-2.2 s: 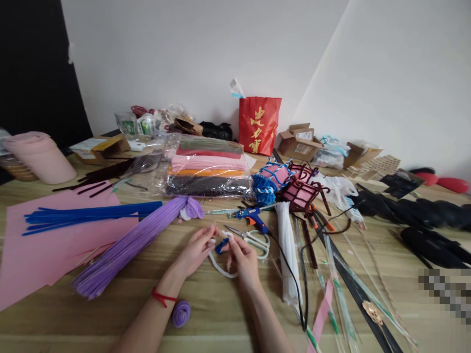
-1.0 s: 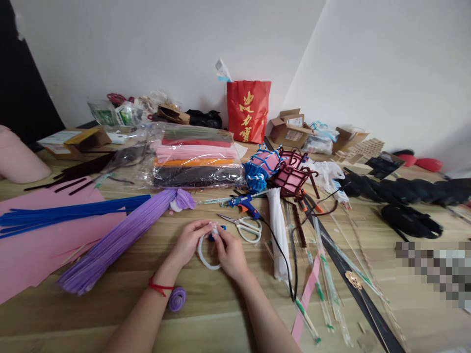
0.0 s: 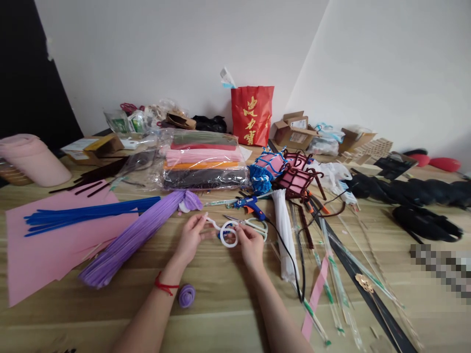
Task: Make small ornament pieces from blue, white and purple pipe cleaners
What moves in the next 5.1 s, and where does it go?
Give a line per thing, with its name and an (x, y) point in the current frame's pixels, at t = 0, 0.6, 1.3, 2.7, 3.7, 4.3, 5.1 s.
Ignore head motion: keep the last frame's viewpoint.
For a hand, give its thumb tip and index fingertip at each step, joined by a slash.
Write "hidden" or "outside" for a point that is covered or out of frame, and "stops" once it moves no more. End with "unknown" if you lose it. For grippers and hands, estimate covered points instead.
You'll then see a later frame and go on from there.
white pipe cleaner: (225, 243) (218, 226) (228, 241) (222, 234) (221, 237) (216, 240) (224, 241)
left hand: (209, 218)/(208, 219) (183, 208)/(183, 216) (216, 226)/(215, 229) (222, 229)/(220, 235) (220, 229)/(224, 232) (217, 225)/(213, 239) (224, 240)/(223, 243)
right hand: (236, 226)/(232, 226) (255, 221)/(252, 220) (246, 223)/(240, 218) (227, 232)/(221, 228) (216, 240)/(215, 246) (217, 239)/(221, 247) (226, 239)/(220, 236)

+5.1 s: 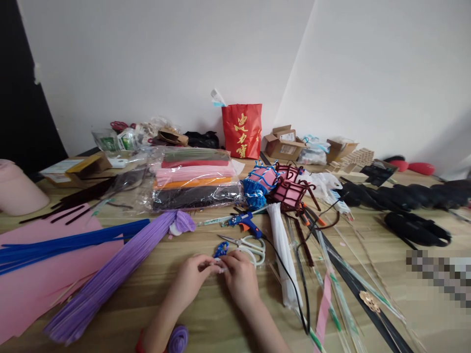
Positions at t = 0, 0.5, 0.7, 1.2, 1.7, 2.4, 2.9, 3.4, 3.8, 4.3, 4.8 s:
white pipe cleaner: (220, 267) (215, 261) (214, 261) (242, 260) (239, 259) (237, 257) (236, 253) (235, 253) (233, 255) (216, 255) (218, 290)
left hand: (220, 267)/(219, 269) (214, 260)/(211, 260) (213, 257)/(208, 265) (215, 252)/(213, 261) (210, 258)/(206, 267) (216, 259)/(216, 272) (220, 261)/(223, 264) (220, 257)/(222, 264) (219, 255)/(220, 262) (218, 251)/(218, 258) (218, 256)/(220, 256)
right hand: (223, 264)/(215, 262) (219, 263)/(214, 263) (214, 272)/(210, 264) (216, 268)/(208, 264) (218, 267)/(209, 264) (225, 271)/(209, 267) (225, 270)/(210, 259) (224, 270)/(209, 258) (224, 268)/(210, 257) (223, 264)/(213, 259) (226, 269)/(213, 265)

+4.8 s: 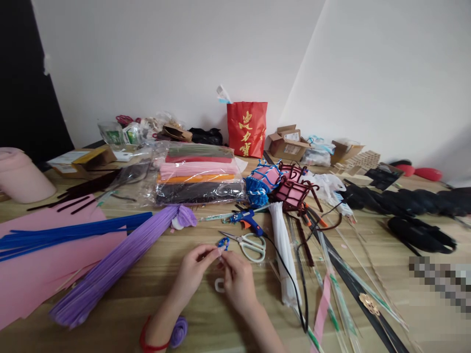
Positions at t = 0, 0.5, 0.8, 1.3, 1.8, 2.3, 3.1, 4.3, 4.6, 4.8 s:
white pipe cleaner: (219, 284) (217, 287) (217, 285) (220, 281) (217, 254) (216, 252) (213, 255) (249, 265) stops
left hand: (219, 251)/(221, 252) (218, 251)/(220, 254) (218, 250)/(221, 255) (219, 249)/(219, 254) (219, 246)/(219, 252) (214, 248)/(214, 251) (208, 255)/(217, 249) (211, 253)/(213, 255) stops
right hand: (227, 264)/(214, 259) (224, 263)/(213, 261) (222, 262)/(211, 259) (225, 265)/(213, 254) (229, 262)/(216, 249) stops

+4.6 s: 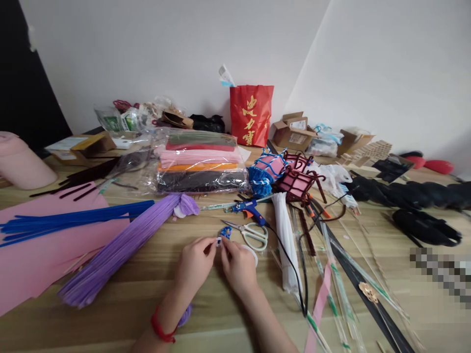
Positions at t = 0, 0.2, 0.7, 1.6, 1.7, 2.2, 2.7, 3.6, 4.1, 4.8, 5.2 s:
white pipe cleaner: (252, 253) (250, 253) (251, 255) (251, 252) (252, 252) (254, 250) (217, 246) (254, 249) (248, 249) stops
right hand: (224, 248)/(220, 240) (223, 248)/(219, 240) (223, 245)/(219, 241) (223, 249)/(216, 235) (223, 249)/(215, 238) (224, 251)/(216, 242) (220, 245)/(215, 240) (223, 249)/(218, 246) (225, 254)/(214, 244) (222, 248)/(214, 245) (223, 245)/(219, 257)

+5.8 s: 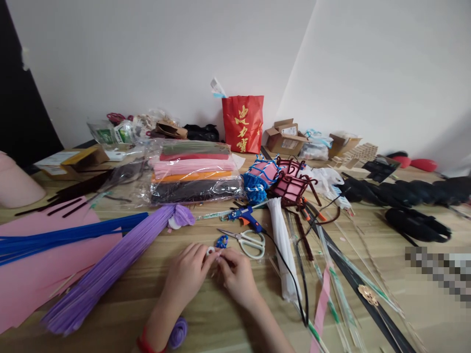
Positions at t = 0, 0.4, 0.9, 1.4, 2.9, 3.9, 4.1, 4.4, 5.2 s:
white pipe cleaner: (214, 251) (223, 291) (225, 299) (227, 290) (238, 309) (239, 308) (236, 309) (233, 305) (230, 299)
left hand: (215, 255)/(210, 260) (211, 252)/(209, 255) (206, 251)/(208, 257) (210, 253)/(213, 251) (215, 250)/(220, 252) (212, 247)/(221, 252) (210, 248)/(215, 252) (210, 247)/(216, 252) (211, 249)/(213, 256)
right hand: (219, 258)/(210, 259) (213, 260)/(207, 255) (208, 263)/(205, 265) (213, 261)/(212, 263) (217, 258)/(216, 275) (223, 256)/(232, 268) (221, 257)/(226, 271) (221, 254)/(218, 268) (219, 252)/(218, 264)

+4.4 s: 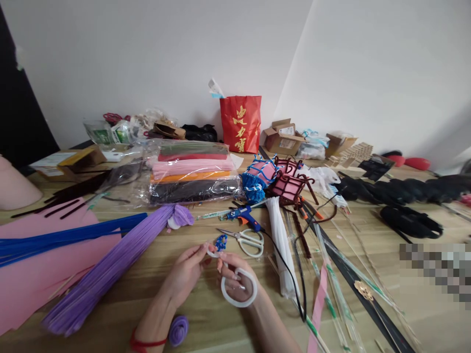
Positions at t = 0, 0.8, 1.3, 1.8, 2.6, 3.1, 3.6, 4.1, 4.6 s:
white pipe cleaner: (233, 302) (230, 297) (233, 299) (229, 295) (213, 296) (219, 292) (222, 288) (219, 290) (225, 284)
left hand: (210, 246)/(215, 250) (210, 248)/(212, 255) (221, 259)/(216, 277) (216, 248)/(218, 256) (216, 246)/(219, 244) (207, 243)/(208, 252) (208, 241)/(213, 243) (206, 241)/(208, 245) (217, 244)/(222, 249)
right hand: (220, 253)/(217, 267) (219, 251)/(217, 263) (224, 251)/(231, 264) (222, 248)/(221, 259) (219, 250)/(216, 260) (216, 254)/(214, 267) (224, 247)/(222, 258) (216, 255)/(213, 264) (228, 244)/(227, 252)

